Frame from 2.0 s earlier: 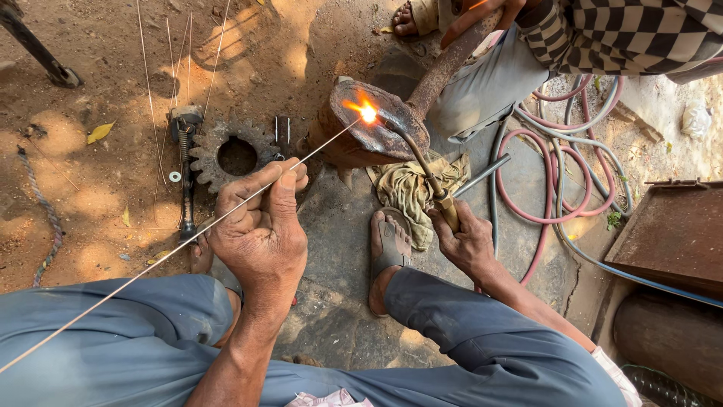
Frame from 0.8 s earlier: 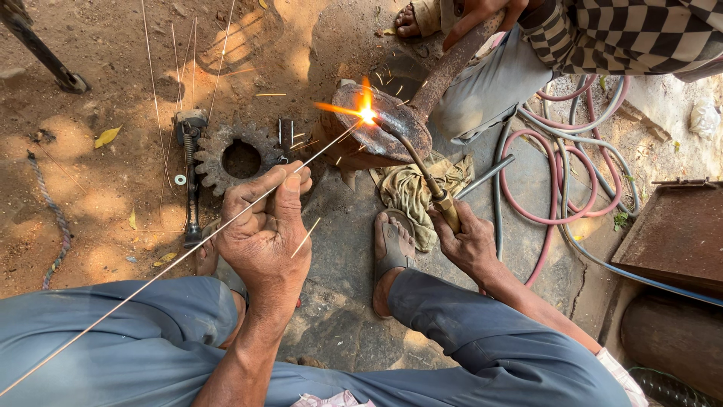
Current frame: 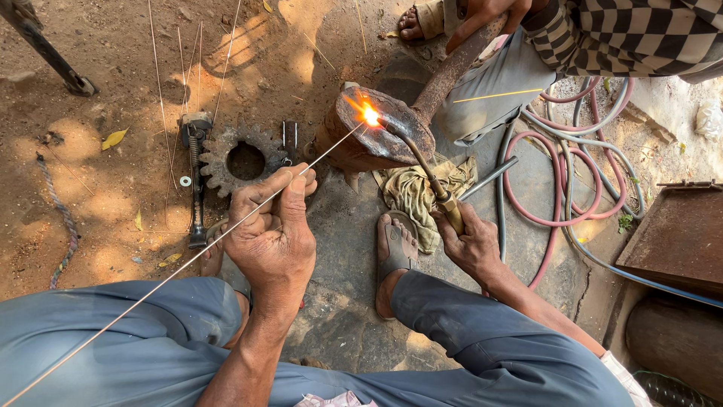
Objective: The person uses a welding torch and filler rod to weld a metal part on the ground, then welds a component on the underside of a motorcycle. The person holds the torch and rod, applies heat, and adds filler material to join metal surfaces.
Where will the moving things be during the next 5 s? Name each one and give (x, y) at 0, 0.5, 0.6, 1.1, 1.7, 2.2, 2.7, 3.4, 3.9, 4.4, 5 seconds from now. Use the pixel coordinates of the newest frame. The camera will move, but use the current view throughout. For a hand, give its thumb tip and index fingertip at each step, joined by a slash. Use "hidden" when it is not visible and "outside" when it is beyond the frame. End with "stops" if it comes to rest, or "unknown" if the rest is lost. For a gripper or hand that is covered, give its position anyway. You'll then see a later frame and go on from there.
brass gas welding torch: (442, 194) (443, 197) (442, 197) (443, 194) (442, 194) (441, 194) (516, 196) (507, 224) (514, 204) (463, 220) (403, 198)
long thin filler rod: (186, 265) (191, 263) (191, 262) (206, 260) (206, 260) (208, 262) (217, 236) (231, 210) hidden hidden hidden
left hand: (301, 182)/(289, 178) (301, 185)/(290, 178) (301, 185)/(290, 179) (307, 182)/(297, 174) (308, 182)/(297, 176) (303, 186)/(292, 180) (264, 193)/(250, 188) (259, 187)/(242, 188) outside outside outside
right hand: (435, 217)/(445, 206) (436, 218)/(447, 207) (437, 218)/(446, 205) (436, 217)/(445, 205) (436, 216)/(443, 205) (436, 217)/(444, 207) (492, 220)/(494, 210) (492, 235)/(499, 229) (505, 242)/(515, 220) (470, 276)/(492, 244) (422, 257)/(444, 233)

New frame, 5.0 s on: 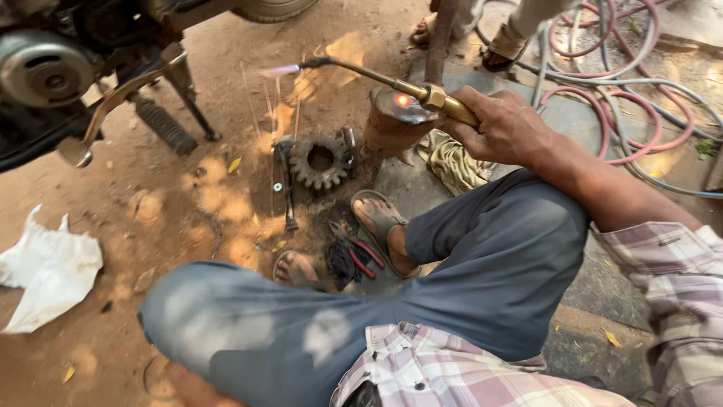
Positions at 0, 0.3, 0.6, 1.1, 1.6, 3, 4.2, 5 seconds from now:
brass gas welding torch: (420, 93) (402, 95) (354, 114) (364, 102) (351, 110) (367, 95) (343, 71) (363, 62)
left hand: (231, 333)/(223, 328) (240, 284)/(218, 262) (371, 125)/(374, 111) (353, 96)/(368, 86) (331, 100)/(344, 97) (384, 110)/(379, 98) (225, 215)/(218, 219) (250, 174)/(237, 169)
right hand: (442, 129)/(453, 110) (425, 130)/(436, 111) (394, 148)/(397, 120) (391, 135)/(401, 113) (389, 143)/(401, 126) (393, 122)/(403, 112) (354, 95)/(369, 93) (379, 87)/(401, 82)

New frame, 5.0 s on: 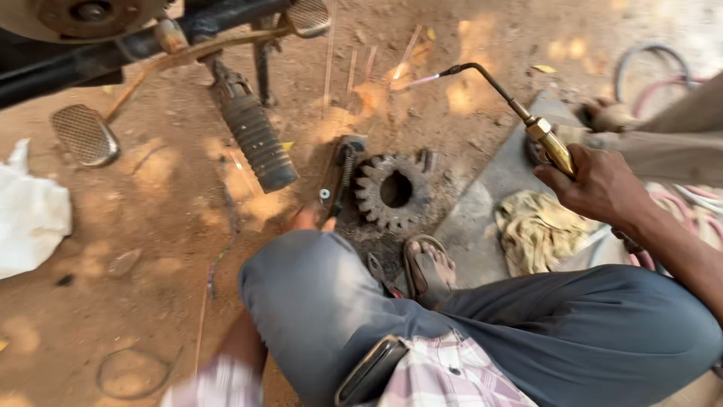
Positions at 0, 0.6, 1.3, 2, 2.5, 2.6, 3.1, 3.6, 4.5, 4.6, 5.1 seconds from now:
brass gas welding torch: (531, 122) (513, 125) (482, 72) (503, 75) (523, 60) (518, 68) (512, 73) (520, 75) (434, 55) (426, 54) (412, 49)
black motorcycle side stand with spring: (341, 190) (307, 190) (312, 174) (319, 155) (311, 127) (308, 118) (307, 111) (310, 114) (295, 125) stops
left hand: (323, 209)/(305, 191) (289, 230)/(283, 214) (280, 374)/(276, 360) (336, 155)/(292, 135) (305, 130)/(275, 105) (299, 116)/(279, 111) (301, 108)/(294, 114) (302, 117)/(294, 122) (275, 101)/(282, 103) (270, 100)/(283, 105) (280, 100)/(286, 116)
right hand: (539, 171)/(567, 173) (523, 180)/(553, 183) (500, 126)/(524, 119) (516, 123)/(541, 127) (529, 115)/(554, 126) (526, 116)/(547, 126) (524, 124)/(538, 123) (529, 125)/(542, 122) (445, 101)/(471, 107) (442, 98)/(468, 103) (435, 91)/(462, 97)

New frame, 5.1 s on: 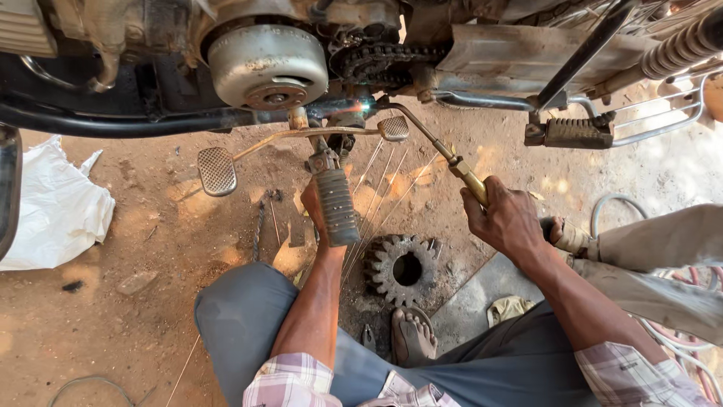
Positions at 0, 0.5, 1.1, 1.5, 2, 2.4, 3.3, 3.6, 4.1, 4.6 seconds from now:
right hand: (467, 196)/(488, 205) (469, 198)/(485, 201) (466, 190)/(476, 183) (464, 190)/(475, 183) (467, 194)/(486, 199) (465, 193)/(480, 185) (464, 191)/(478, 177) (464, 191)/(478, 179) (465, 194)/(483, 197) (461, 198)/(481, 196)

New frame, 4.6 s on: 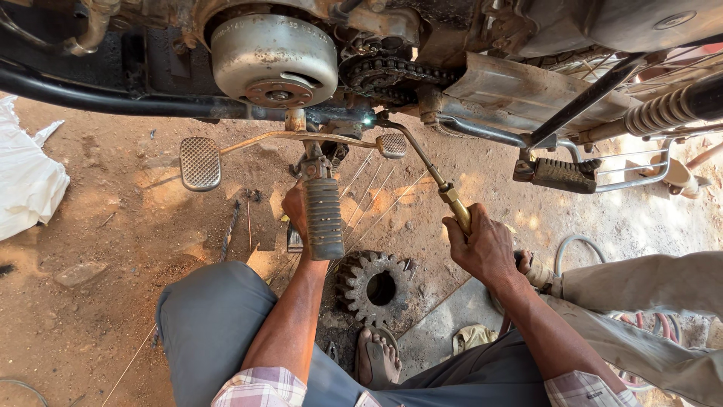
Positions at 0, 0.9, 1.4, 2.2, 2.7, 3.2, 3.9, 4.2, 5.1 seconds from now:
right hand: (446, 222)/(466, 223) (449, 216)/(461, 204) stops

